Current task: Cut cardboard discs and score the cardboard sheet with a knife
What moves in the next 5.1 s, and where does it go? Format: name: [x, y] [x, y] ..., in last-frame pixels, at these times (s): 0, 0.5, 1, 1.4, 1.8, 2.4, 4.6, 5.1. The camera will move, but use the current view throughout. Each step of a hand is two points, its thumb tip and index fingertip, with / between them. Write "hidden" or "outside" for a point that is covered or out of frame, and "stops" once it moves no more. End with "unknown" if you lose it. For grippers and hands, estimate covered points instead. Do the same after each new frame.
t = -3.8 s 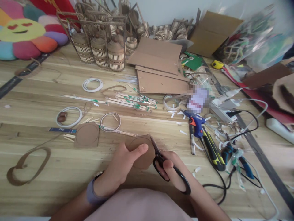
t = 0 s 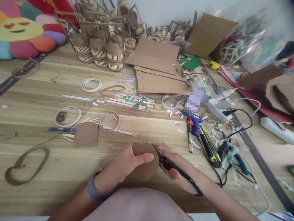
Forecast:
brown cardboard disc piece: [146, 161] [146, 162] [147, 164] [147, 164] [149, 164] [148, 165] [142, 149] [142, 150]
black scissors: [171, 166] [171, 166] [171, 168] [172, 169] [174, 170] [174, 170] [164, 164] [164, 164]
left hand: [155, 155]/[157, 150] [156, 157]/[156, 150] [158, 158]/[158, 147] [158, 160]/[157, 150] [160, 159]/[159, 155] [159, 159]/[159, 152] [150, 144]/[149, 142] [152, 145]/[150, 137]
right hand: [172, 173]/[162, 169] [174, 170]/[167, 175] unknown

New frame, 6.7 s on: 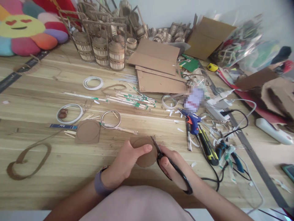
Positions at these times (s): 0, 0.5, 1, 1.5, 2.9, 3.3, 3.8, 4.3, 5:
brown cardboard disc piece: [144, 152] [145, 153] [145, 154] [147, 157] [142, 145] stops
left hand: [154, 145]/[152, 138] [155, 146]/[153, 139] [155, 148]/[152, 140] [156, 150]/[152, 142] [151, 142]/[147, 137] [149, 142]/[145, 139] [150, 143]/[144, 138] [151, 144]/[148, 139] [151, 144]/[149, 139]
right hand: [162, 158]/[149, 156] [163, 163]/[155, 163] [166, 165]/[155, 162] [162, 161]/[163, 171] [163, 157]/[155, 158] [162, 156]/[155, 160] [165, 156]/[155, 159] [168, 155]/[155, 160] [162, 155]/[158, 163]

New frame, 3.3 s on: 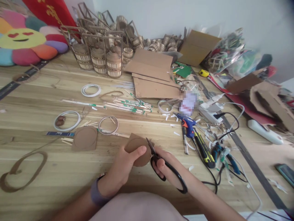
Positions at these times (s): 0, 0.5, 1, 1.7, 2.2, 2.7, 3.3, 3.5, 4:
right hand: [158, 160]/[152, 164] [160, 160]/[152, 164] [163, 159]/[152, 165] [158, 159]/[155, 168] [156, 158]/[158, 171] [158, 159]/[158, 175] [151, 167]/[152, 168] [152, 168]/[151, 165] [158, 164]/[149, 163]

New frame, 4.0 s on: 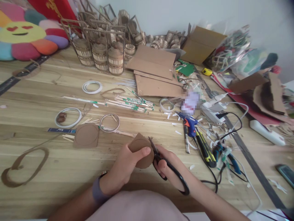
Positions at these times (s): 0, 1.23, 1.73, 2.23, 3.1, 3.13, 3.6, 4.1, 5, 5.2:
brown cardboard disc piece: [142, 151] [142, 152] [143, 153] [143, 154] [144, 156] [144, 156] [144, 156] [145, 157] stops
black scissors: [164, 164] [164, 164] [164, 165] [164, 166] [166, 166] [166, 166] [165, 166] [166, 167] [168, 169] [168, 169]
left hand: [151, 149]/[148, 146] [152, 150]/[148, 147] [153, 150]/[149, 147] [154, 151]/[150, 146] [153, 151]/[150, 147] [153, 151]/[150, 147] [152, 150]/[149, 146] [153, 152]/[152, 147] [154, 154]/[154, 149] [155, 154]/[155, 150]

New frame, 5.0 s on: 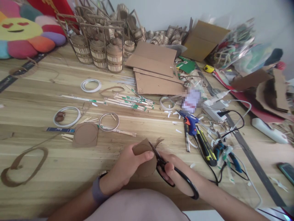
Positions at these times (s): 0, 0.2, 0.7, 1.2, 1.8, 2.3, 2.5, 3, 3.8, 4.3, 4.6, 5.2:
brown cardboard disc piece: [145, 158] [145, 158] [145, 158] [142, 153] [142, 154] [142, 155] [143, 155] [143, 156] [144, 158] [144, 157] [141, 153] [140, 153]
black scissors: [168, 168] [168, 169] [167, 168] [164, 164] [165, 164] [165, 164] [166, 165] [167, 163] [168, 162] [168, 162] [165, 164] [165, 162]
left hand: [154, 154]/[154, 148] [155, 154]/[154, 149] [155, 154]/[154, 148] [151, 145]/[149, 142] [150, 147]/[147, 144] [152, 148]/[149, 143] [150, 146]/[148, 144] [151, 147]/[149, 143] [152, 148]/[151, 145] [152, 148]/[150, 146] [151, 144]/[148, 142] [149, 142]/[145, 140]
right hand: [168, 166]/[153, 172] [171, 168]/[153, 171] [165, 165]/[160, 173] [157, 163]/[151, 163] [158, 164]/[154, 165] [156, 160]/[158, 170] [157, 161]/[156, 169] [158, 163]/[162, 164] [159, 162]/[161, 167] [159, 162]/[163, 168] [154, 165]/[160, 165] [153, 167]/[151, 159]

